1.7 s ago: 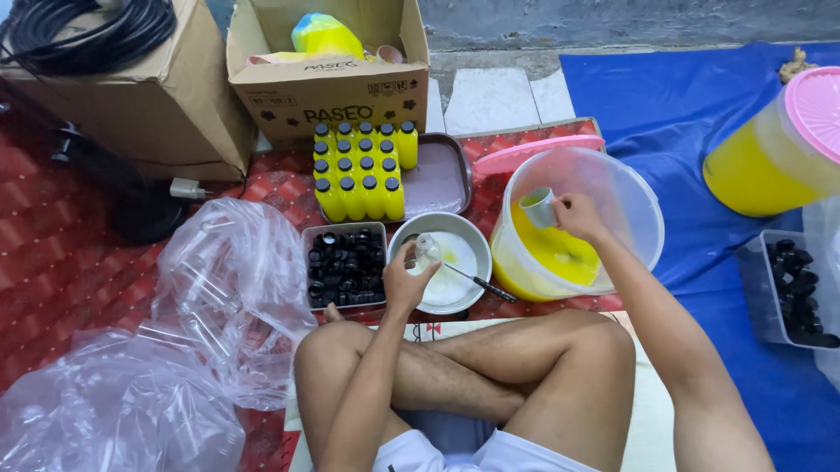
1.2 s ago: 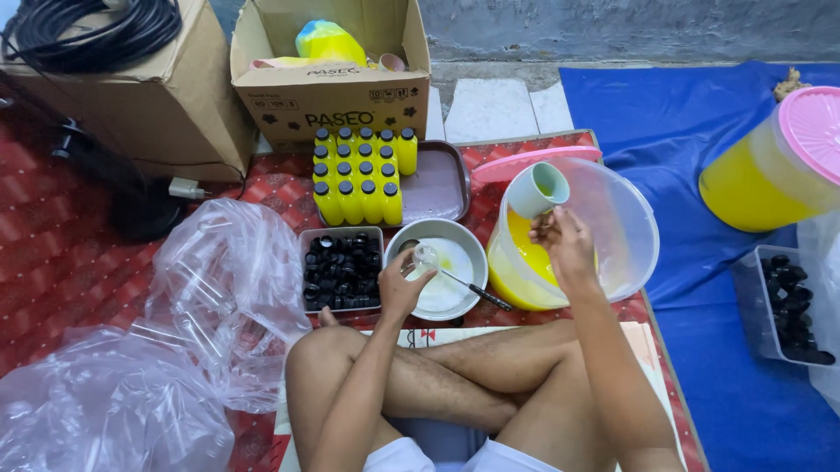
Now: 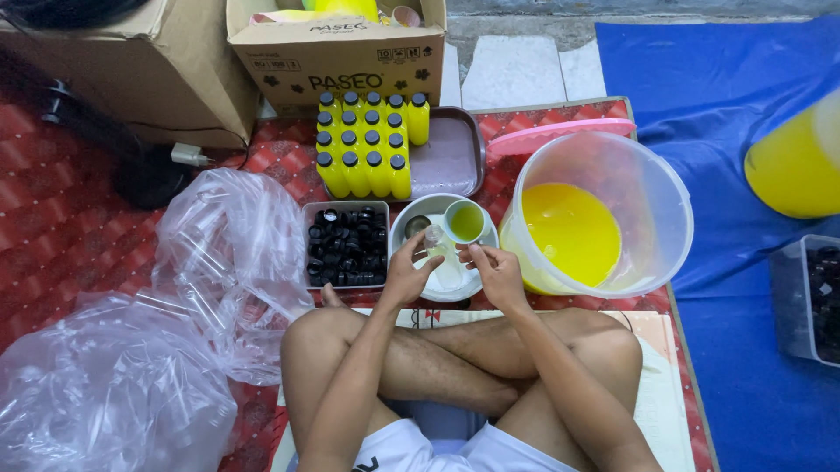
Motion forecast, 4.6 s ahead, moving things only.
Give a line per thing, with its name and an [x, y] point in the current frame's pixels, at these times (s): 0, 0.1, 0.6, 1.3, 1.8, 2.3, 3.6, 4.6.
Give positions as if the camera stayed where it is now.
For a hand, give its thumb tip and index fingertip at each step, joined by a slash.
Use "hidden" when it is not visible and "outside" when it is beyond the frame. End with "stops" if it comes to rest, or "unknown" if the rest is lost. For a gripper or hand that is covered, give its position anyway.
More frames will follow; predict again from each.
pale blue mug: [463, 223] [465, 223] [464, 224] [462, 228] [462, 226] [462, 226] [488, 211] [561, 200]
right hand: [468, 242]/[459, 251] [470, 242]/[460, 251] [467, 249]/[461, 258] [461, 255]/[458, 260] [460, 256]/[459, 258] [461, 255]/[461, 258] [497, 238]/[483, 250] [585, 197]/[578, 216]

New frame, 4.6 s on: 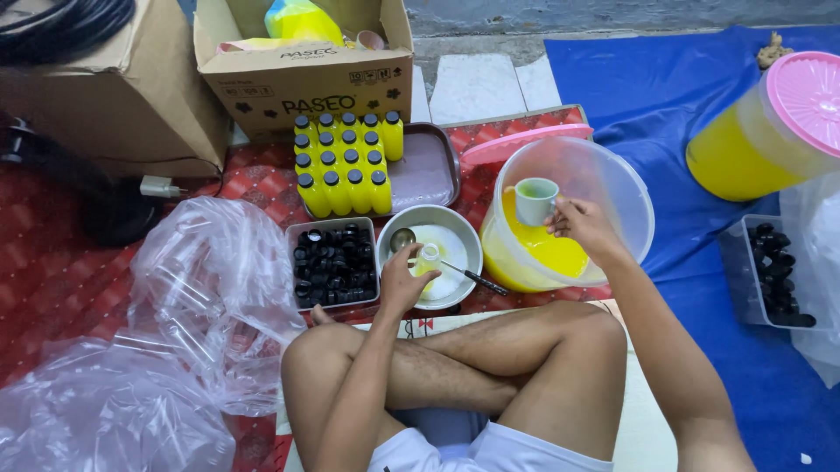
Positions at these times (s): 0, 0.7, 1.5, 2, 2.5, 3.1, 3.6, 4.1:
pale blue mug: [535, 202] [455, 224] [448, 236] [444, 239] [446, 237] [442, 238] [449, 240] [549, 195]
right hand: [557, 198]/[553, 215] [463, 245]/[454, 254] [450, 259]/[445, 262] [446, 265]/[444, 267] [449, 264]/[447, 267] [447, 266]/[447, 265] [450, 266]/[451, 270] [550, 206]/[556, 213]

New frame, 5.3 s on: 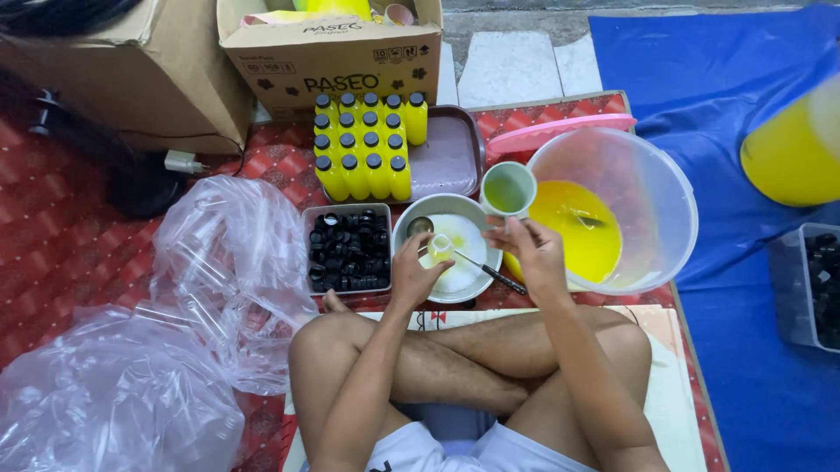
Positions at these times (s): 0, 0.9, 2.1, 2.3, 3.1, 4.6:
pale blue mug: [508, 190] [467, 228] [459, 231] [463, 228] [550, 224] [474, 228]
right hand: [509, 218]/[500, 232] [462, 258]/[459, 256] [463, 260]/[465, 258] [463, 254]/[462, 256] [553, 227]/[559, 228] [472, 256]/[469, 256]

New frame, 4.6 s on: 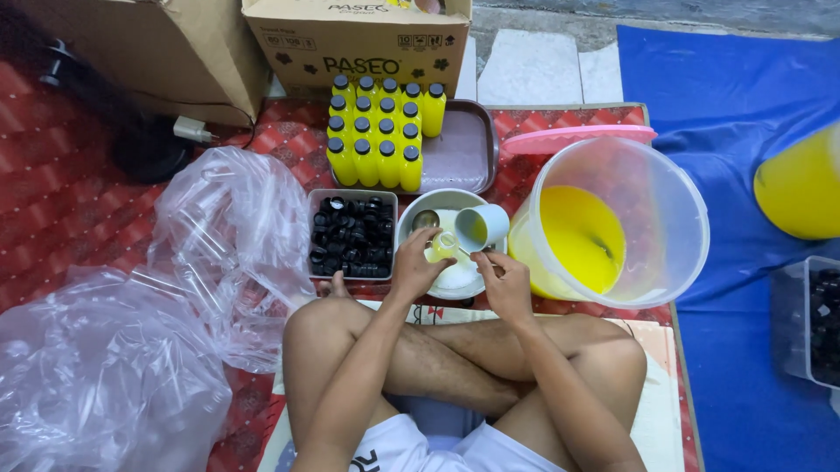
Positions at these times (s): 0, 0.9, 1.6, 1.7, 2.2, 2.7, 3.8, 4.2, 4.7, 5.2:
pale blue mug: [482, 227] [468, 228] [502, 214] [550, 197] [550, 246] [576, 201] [470, 222] [470, 230] stops
small clear plastic bottle: [442, 246] [441, 250] [444, 249] [444, 250] [443, 245] [449, 249] [440, 265] stops
left hand: [456, 262]/[441, 229] [456, 265]/[444, 234] [458, 268]/[444, 236] [459, 268]/[444, 236] [460, 265]/[443, 233] [464, 266]/[447, 233] [455, 280]/[436, 251] [460, 276]/[440, 247] stops
right hand: [477, 254]/[474, 255] [464, 257]/[465, 258] [505, 243]/[499, 250] [552, 226]/[537, 232] [554, 239]/[560, 252] [603, 205]/[594, 221] [474, 242]/[466, 249] [471, 252]/[464, 256] [471, 259]/[466, 260] [468, 263]/[463, 263]

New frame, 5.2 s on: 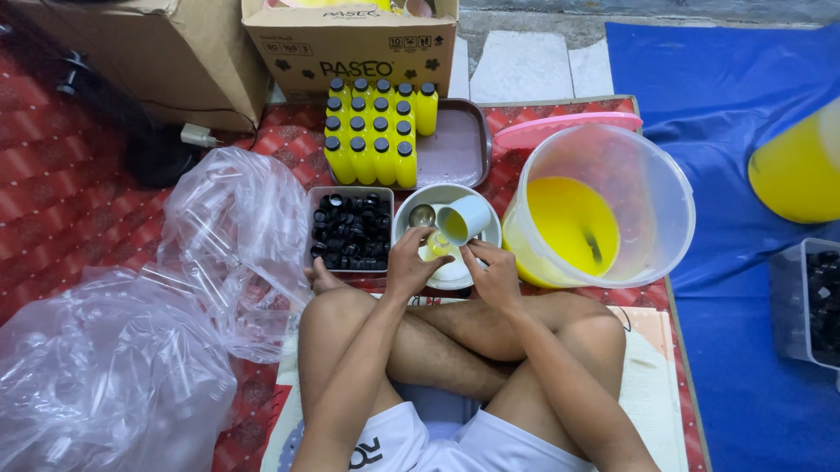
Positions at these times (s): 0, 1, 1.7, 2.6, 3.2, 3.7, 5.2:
pale blue mug: [463, 219] [460, 220] [466, 218] [517, 193] [555, 173] [467, 219] [462, 223]
right hand: [461, 247]/[456, 247] [461, 249]/[460, 249] [470, 246]/[464, 248] [547, 228]/[549, 239] [576, 192]/[564, 213] [475, 238]/[465, 249] [467, 248]/[463, 251]

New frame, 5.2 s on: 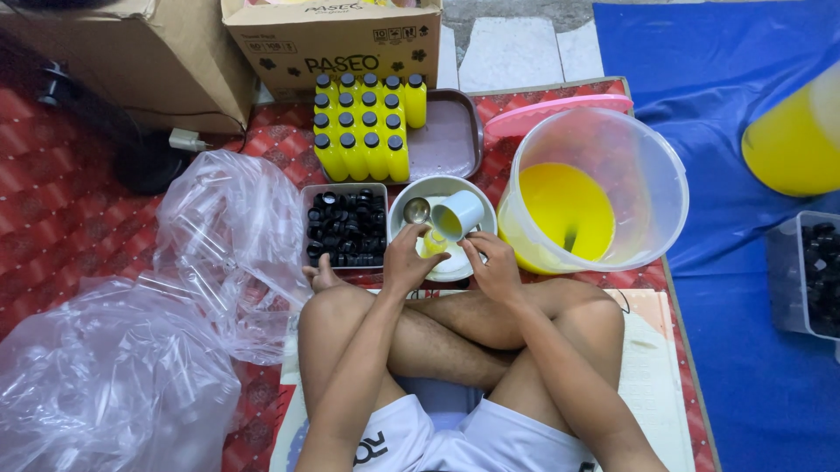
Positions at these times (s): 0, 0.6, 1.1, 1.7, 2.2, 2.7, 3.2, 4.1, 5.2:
pale blue mug: [457, 215] [456, 214] [452, 216] [451, 217] [517, 175] [550, 201] [552, 173] [460, 206] [453, 213]
right hand: [462, 240]/[459, 243] [463, 242]/[462, 244] [459, 243]/[459, 245] [457, 244]/[459, 245] [530, 202]/[515, 207] [551, 211]/[553, 212] [573, 177]/[566, 187] [464, 230]/[459, 234] [458, 242]/[458, 241]

